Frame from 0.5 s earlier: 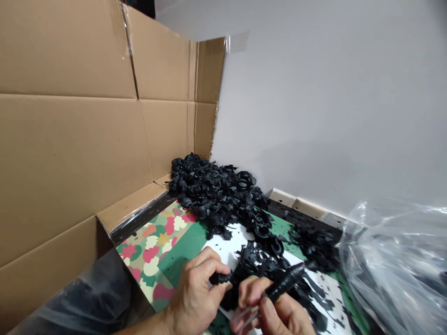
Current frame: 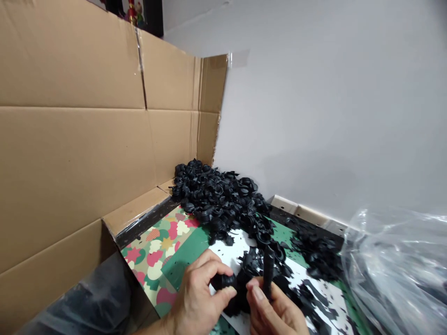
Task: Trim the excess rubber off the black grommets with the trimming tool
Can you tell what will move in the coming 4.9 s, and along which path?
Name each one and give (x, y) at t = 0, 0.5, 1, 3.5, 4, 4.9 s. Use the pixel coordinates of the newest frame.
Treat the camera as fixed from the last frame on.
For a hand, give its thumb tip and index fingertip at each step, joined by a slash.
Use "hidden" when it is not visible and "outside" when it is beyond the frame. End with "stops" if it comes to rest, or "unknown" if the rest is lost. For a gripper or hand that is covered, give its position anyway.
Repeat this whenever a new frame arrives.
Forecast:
black-handled trimming tool: hidden (264, 283) (268, 280) hidden hidden (273, 283)
left hand: (228, 288)/(234, 278) (243, 301)/(242, 281) (237, 291)/(238, 275) (230, 295)/(236, 275) (225, 291)/(238, 283) (229, 295)/(238, 286)

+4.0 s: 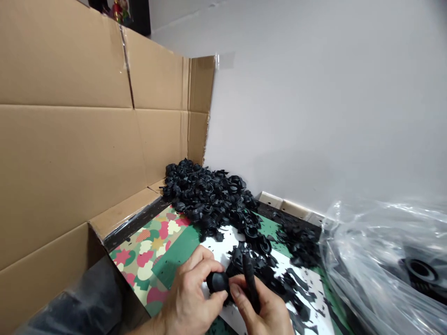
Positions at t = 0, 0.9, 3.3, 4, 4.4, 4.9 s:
black-handled trimming tool: hidden (259, 275) hidden hidden (334, 282) (275, 276)
bunch of untrimmed black grommets: (244, 264) (244, 264) (259, 274) (276, 265) (256, 284) (251, 279)
left hand: (214, 287)/(226, 278) (218, 290)/(225, 280) (238, 272)/(242, 277) (252, 249)/(253, 255) (242, 258)/(238, 262) (237, 249)/(230, 251)

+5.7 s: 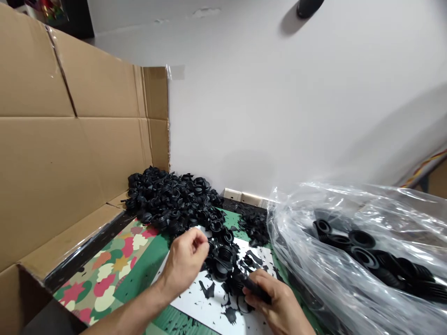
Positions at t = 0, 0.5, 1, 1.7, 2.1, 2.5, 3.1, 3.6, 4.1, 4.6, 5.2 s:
black-handled trimming tool: (256, 290) (261, 308) (302, 295) (279, 287) (260, 293) (278, 272) (282, 295) (272, 287) (294, 271) (270, 269) (246, 279)
black rubber grommet with ragged edges: (237, 284) (235, 289) (231, 289) (225, 285) (223, 284) (225, 286) (225, 279) (222, 276) (219, 273) (220, 274) (222, 276)
left hand: (208, 248)/(206, 247) (240, 276)/(230, 291) (230, 284)/(216, 294) (229, 282)/(216, 292) (231, 279)/(220, 295) (231, 280)/(222, 291) (229, 275)/(222, 288) (227, 275)/(221, 289) (224, 270)/(217, 280) (222, 270)/(215, 281) (227, 276)/(219, 285)
right hand: (248, 292)/(248, 301) (242, 307)/(246, 321) (270, 271)/(259, 292) (247, 272)/(246, 279) (235, 283)/(231, 290) (255, 265)/(255, 271) (244, 283)/(246, 282) (248, 286)/(245, 289) (273, 268)/(263, 272) (256, 275)/(238, 271) (234, 276)/(232, 289)

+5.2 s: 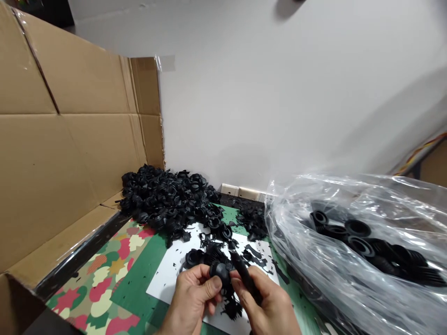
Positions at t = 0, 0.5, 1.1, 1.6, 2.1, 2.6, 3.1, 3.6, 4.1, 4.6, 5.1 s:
black-handled trimming tool: (245, 276) (230, 276) (242, 274) (242, 280) (234, 280) (234, 280) (232, 277) (275, 273) (254, 272) (245, 268) (230, 247)
black rubber grommet with ragged edges: (221, 275) (218, 280) (218, 275) (221, 274) (220, 282) (221, 285) (221, 285) (217, 271) (227, 267) (222, 279) (217, 270)
left hand: (226, 275)/(218, 284) (226, 273)/(220, 286) (218, 266)/(218, 281) (221, 263)/(220, 283) (224, 266)/(220, 288) (227, 271)/(224, 288) (228, 271)/(226, 285) (217, 263)/(213, 279) (235, 277)/(236, 302) (228, 283)/(237, 277) (216, 272)/(217, 284)
right hand: (233, 274)/(231, 287) (233, 278)/(227, 289) (232, 273)/(230, 286) (231, 278)/(228, 285) (230, 277)/(230, 298) (232, 280)/(236, 303) (234, 282)/(231, 286) (255, 268)/(254, 279) (238, 264)/(234, 264) (231, 266)/(235, 279) (229, 251)/(228, 256)

